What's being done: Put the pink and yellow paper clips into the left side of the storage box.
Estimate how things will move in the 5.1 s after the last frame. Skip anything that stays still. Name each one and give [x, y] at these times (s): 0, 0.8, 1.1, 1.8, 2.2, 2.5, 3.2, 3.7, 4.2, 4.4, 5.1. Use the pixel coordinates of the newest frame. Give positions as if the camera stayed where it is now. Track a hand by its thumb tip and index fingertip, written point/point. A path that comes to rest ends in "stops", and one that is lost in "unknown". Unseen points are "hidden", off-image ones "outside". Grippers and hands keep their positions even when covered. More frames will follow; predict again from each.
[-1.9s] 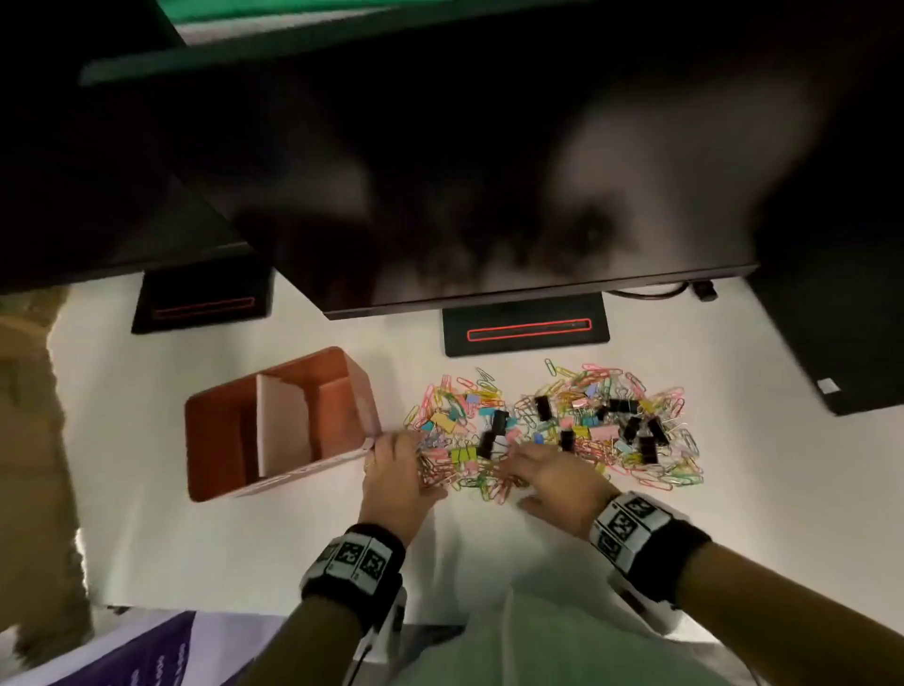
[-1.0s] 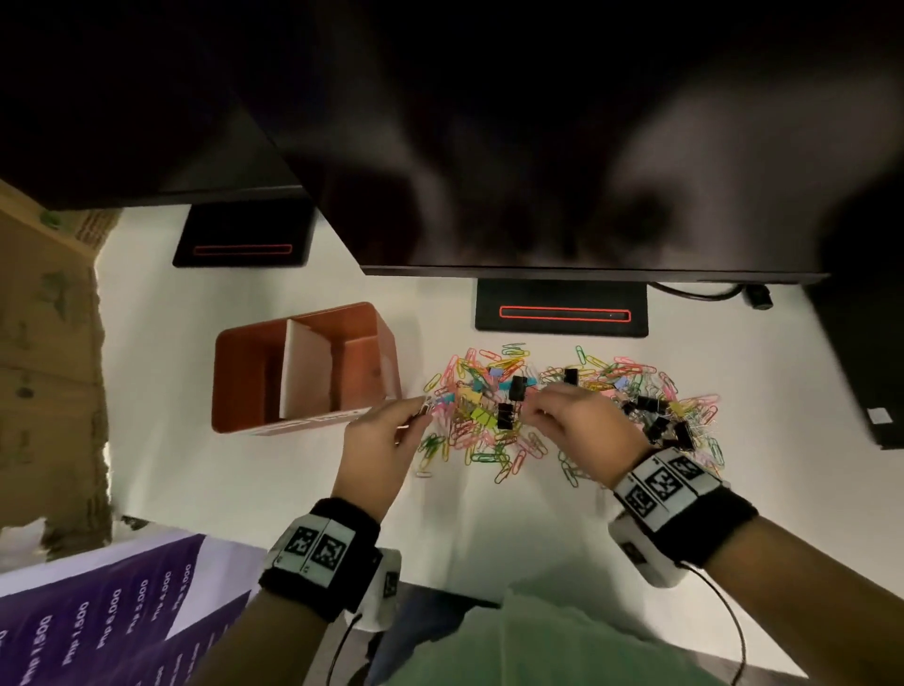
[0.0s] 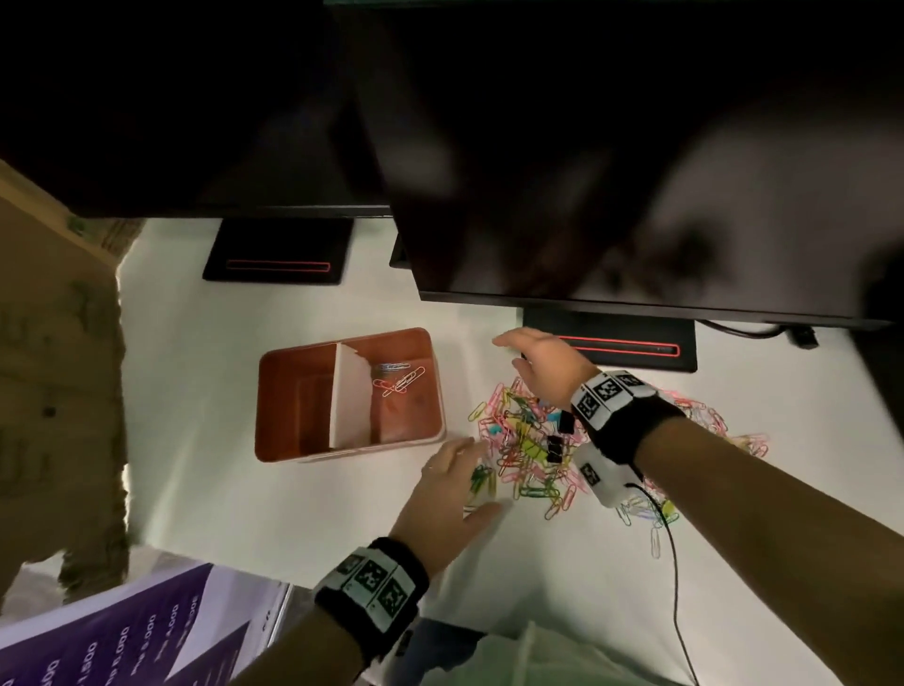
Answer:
yellow paper clips: hidden hidden [505, 418] [518, 399] [390, 362] [404, 382] hidden hidden hidden hidden hidden
pink paper clips: hidden hidden hidden hidden hidden hidden [498, 416] [511, 409] [421, 357] [385, 364] hidden
yellow and green paper clips: hidden hidden hidden hidden hidden hidden hidden [478, 472] [421, 409] [386, 390] hidden
left hand: [507, 501]/[493, 441] [485, 450]/[486, 427] [485, 455]/[481, 441] [479, 452]/[476, 447] [401, 392]/[396, 375] [464, 481]/[454, 452] [469, 472]/[473, 467] [470, 465]/[475, 464] [415, 418]/[417, 412] [396, 403]/[388, 374] [485, 440]/[486, 387]
right hand: [519, 360]/[495, 339] [513, 403]/[500, 397] [525, 419]/[502, 407] [522, 407]/[519, 399] [395, 375]/[392, 356] [508, 395]/[472, 389] [507, 425]/[502, 417] [521, 416]/[501, 386] [439, 370]/[419, 354] [389, 372]/[376, 347] [558, 389]/[548, 362]

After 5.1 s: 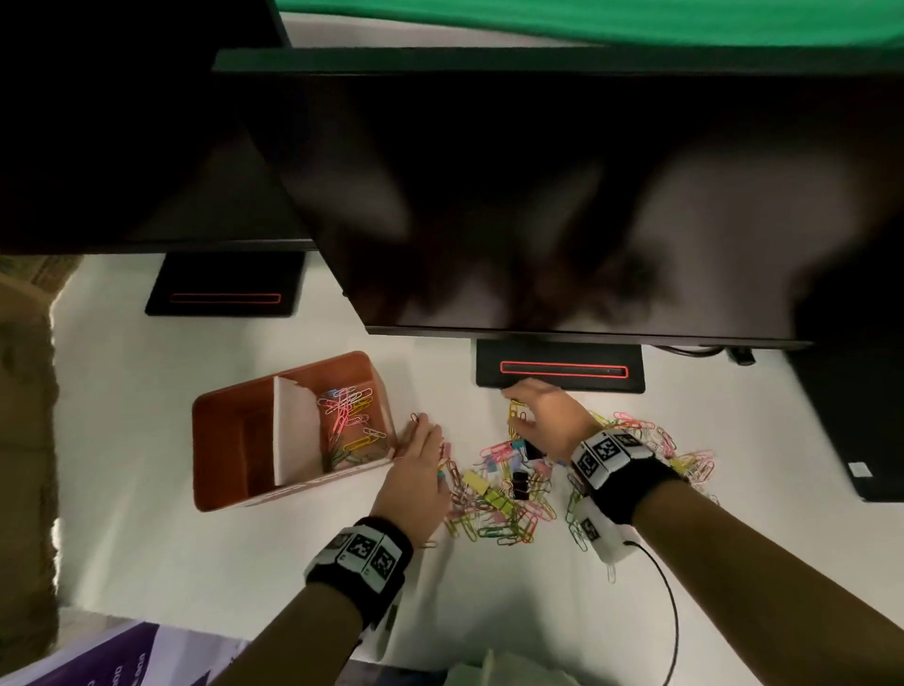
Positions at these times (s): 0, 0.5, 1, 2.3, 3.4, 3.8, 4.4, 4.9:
yellow and orange paper clips: hidden hidden hidden [361, 409] [344, 432] hidden hidden hidden
yellow paper clips: hidden hidden hidden hidden [472, 456] [500, 426] [492, 464] [491, 466]
pink and yellow paper clips: hidden hidden hidden hidden hidden [461, 515] [452, 503] [445, 502]
teal binder clip: hidden hidden hidden hidden hidden [495, 459] [482, 455] [475, 442]
left hand: [440, 472]/[440, 418] [442, 493]/[433, 457] [441, 473]/[440, 456] [343, 437]/[344, 436] [428, 528]/[427, 532] [454, 518]/[459, 503] [444, 503]/[447, 505] [437, 501]/[440, 499]
right hand: [512, 417]/[502, 389] [491, 445]/[478, 409] [495, 440]/[475, 432] [373, 402]/[366, 396] [480, 458]/[476, 454] [506, 432]/[498, 420] [494, 460]/[491, 458] [488, 465]/[484, 455]

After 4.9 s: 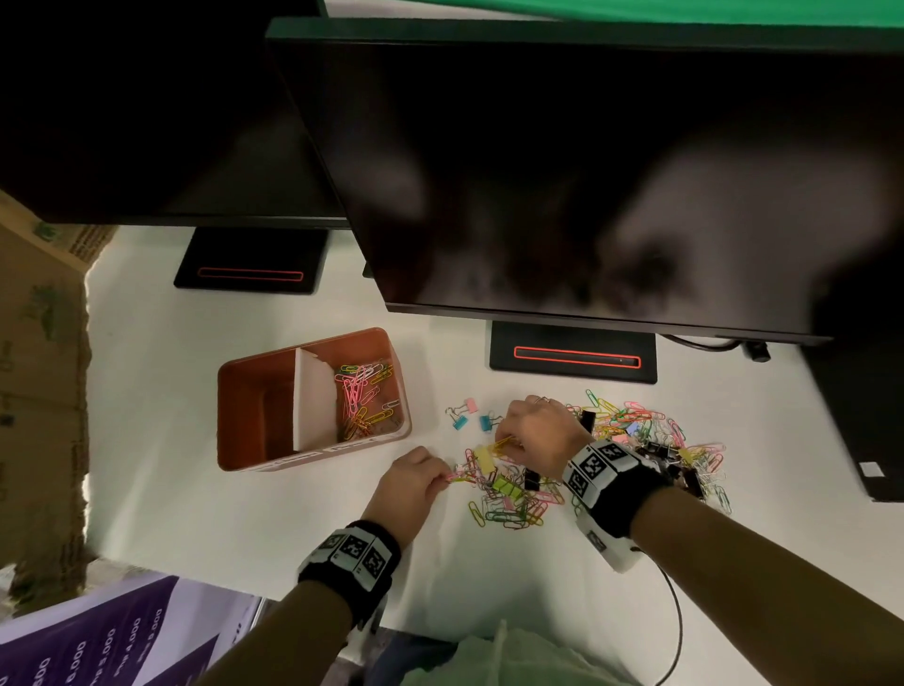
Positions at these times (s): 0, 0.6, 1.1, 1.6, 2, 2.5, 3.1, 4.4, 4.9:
yellow paper clips: [501, 446] [496, 457] [427, 402] hidden hidden hidden hidden hidden hidden
pink and yellow paper clips: [455, 478] [454, 477] [380, 405] hidden hidden hidden hidden hidden hidden
yellow binder clip: [484, 458] [484, 458] [484, 458] [484, 458] [484, 463] [450, 444] hidden hidden [444, 446]
pink paper clips: hidden hidden hidden hidden hidden hidden [526, 444] [492, 420] [377, 364]
teal binder clip: [486, 421] [486, 421] [486, 421] [486, 421] [489, 427] [499, 417] [511, 406] stops
left hand: [447, 476]/[450, 475] [445, 478]/[450, 478] [373, 420]/[375, 416] [428, 456]/[438, 431] [477, 480]/[486, 452] [449, 455]/[446, 437] [469, 490]/[487, 460] [463, 436]/[472, 434] [360, 404]/[355, 372]
right hand: [498, 444]/[495, 435] [501, 459]/[499, 453] [424, 405]/[425, 401] [497, 396]/[485, 375] [489, 438]/[482, 421] [508, 413]/[487, 405] [519, 452]/[514, 452] [493, 418]/[485, 421] [389, 370]/[382, 353]

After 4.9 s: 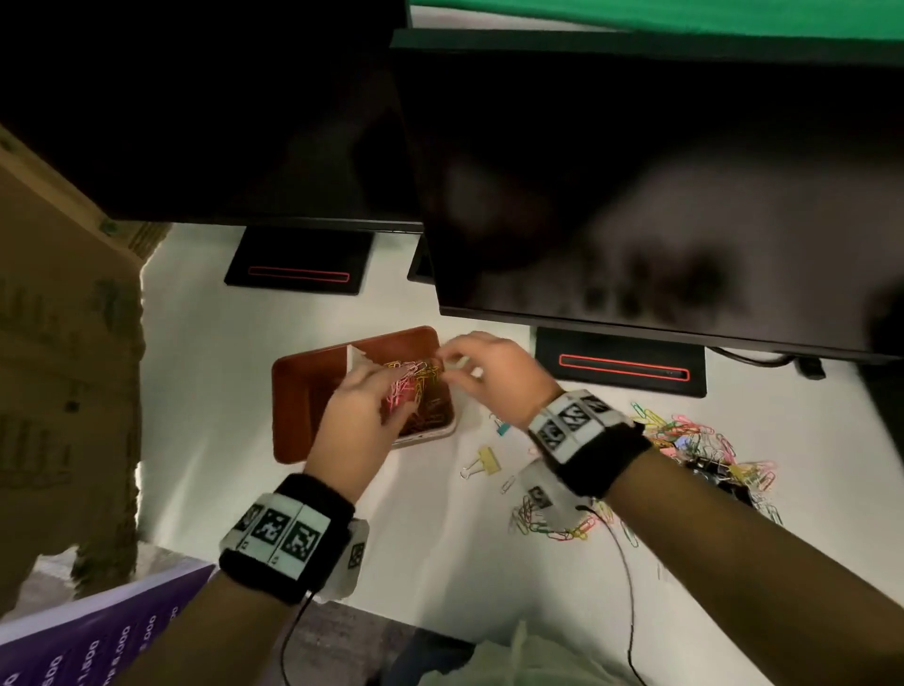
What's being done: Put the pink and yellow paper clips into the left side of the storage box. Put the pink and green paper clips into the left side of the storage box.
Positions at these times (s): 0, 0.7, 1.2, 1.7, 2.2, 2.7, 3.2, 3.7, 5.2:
lime green binder clips: [553, 498] [553, 498] [553, 498] [549, 497] [524, 477] [514, 470] [391, 533] stops
green and yellow paper clips: hidden hidden hidden [568, 501] [564, 492] [572, 458] [402, 371] [419, 389] hidden
green paper clips: hidden hidden hidden [529, 496] [514, 486] [499, 476] [394, 388] hidden hidden
black binder clip: [584, 488] [584, 488] [584, 488] [594, 474] [578, 456] stops
left hand: [414, 405]/[410, 373] [501, 478]/[507, 480] [532, 530]/[527, 530] [527, 501]/[531, 499] [510, 484]/[512, 481] [498, 477]/[501, 472] [400, 396]/[408, 390] [486, 476]/[488, 457] [522, 466]/[526, 465]
right hand: [445, 373]/[436, 355] [558, 438]/[554, 439] [582, 462]/[567, 458] [581, 515]/[562, 493] [576, 499]/[577, 495] [574, 463]/[569, 455] [408, 376]/[403, 365] [515, 462]/[516, 432] [558, 483]/[551, 474]

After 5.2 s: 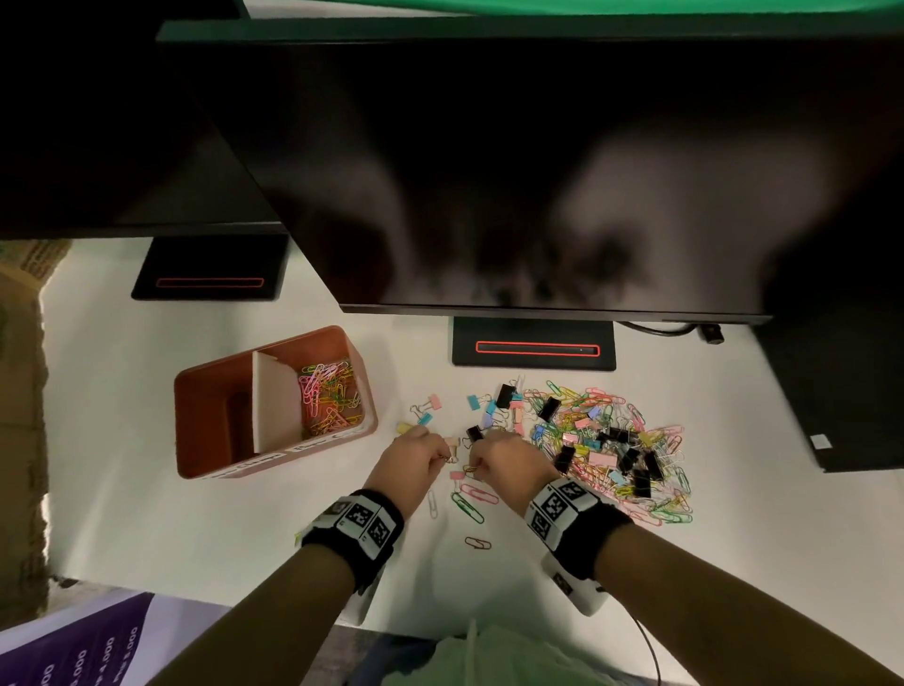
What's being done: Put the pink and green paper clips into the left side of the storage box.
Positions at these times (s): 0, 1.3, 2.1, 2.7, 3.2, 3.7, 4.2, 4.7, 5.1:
large green paper clip: [468, 506] [468, 506] [476, 508] [475, 500] [380, 414] [326, 377] hidden hidden hidden
pink paper clips: [480, 494] [477, 491] [496, 457] [495, 461] [441, 441] hidden hidden hidden hidden
pink and red paper clips: hidden hidden hidden hidden hidden hidden [509, 480] [531, 472] [522, 481]
pink and yellow paper clips: hidden hidden hidden hidden hidden hidden [477, 545] [484, 511] [493, 495]
left hand: [441, 455]/[447, 453] [435, 489]/[435, 493] [466, 487]/[470, 488] [463, 487]/[465, 490] [376, 426]/[376, 421] [309, 398]/[309, 366] [490, 555]/[485, 529] [489, 511]/[489, 493] [488, 480]/[488, 481]
right hand: [477, 467]/[473, 460] [487, 488]/[483, 481] [510, 458]/[502, 460] [507, 455]/[502, 456] [447, 440]/[445, 438] [350, 393]/[349, 380] [508, 486]/[513, 475] [552, 463]/[533, 459] [531, 470]/[517, 463]

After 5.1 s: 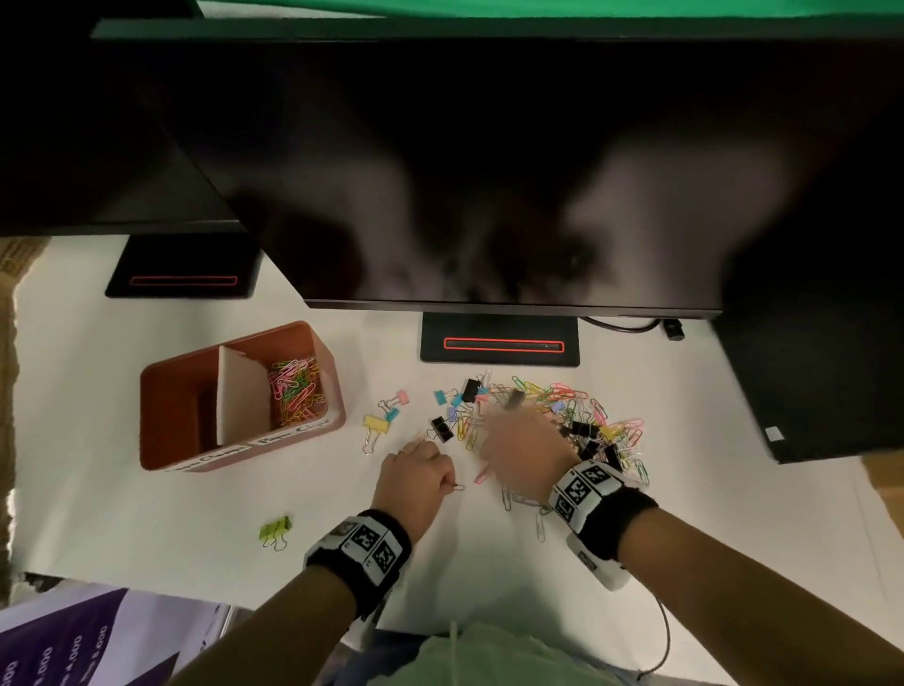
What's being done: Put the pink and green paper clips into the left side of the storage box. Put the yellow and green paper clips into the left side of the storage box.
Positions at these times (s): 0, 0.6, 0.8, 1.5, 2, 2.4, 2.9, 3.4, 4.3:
pink and red paper clips: [484, 474] [485, 480] [505, 410] [509, 394] [486, 426] [487, 431] [473, 392] [247, 359] hidden
pink and yellow paper clips: [456, 488] [464, 446] [467, 433] [466, 437] [464, 443] [464, 449] [438, 432] [244, 370] hidden
black binder clip: [441, 429] [444, 422] [443, 399] stops
left hand: [452, 474]/[452, 474] [462, 457]/[457, 457] [474, 447]/[466, 449] [460, 444]/[463, 436] [453, 440]/[463, 431] [448, 442]/[460, 437] [433, 433]/[445, 431] [251, 382]/[252, 371] [532, 422]/[532, 393]
right hand: [492, 463]/[481, 457] [486, 468]/[489, 472] [503, 412]/[498, 413] [515, 391]/[513, 392] [500, 416]/[491, 419] [505, 432]/[496, 428] [479, 391]/[470, 389] [249, 370]/[253, 353] [570, 387]/[562, 377]

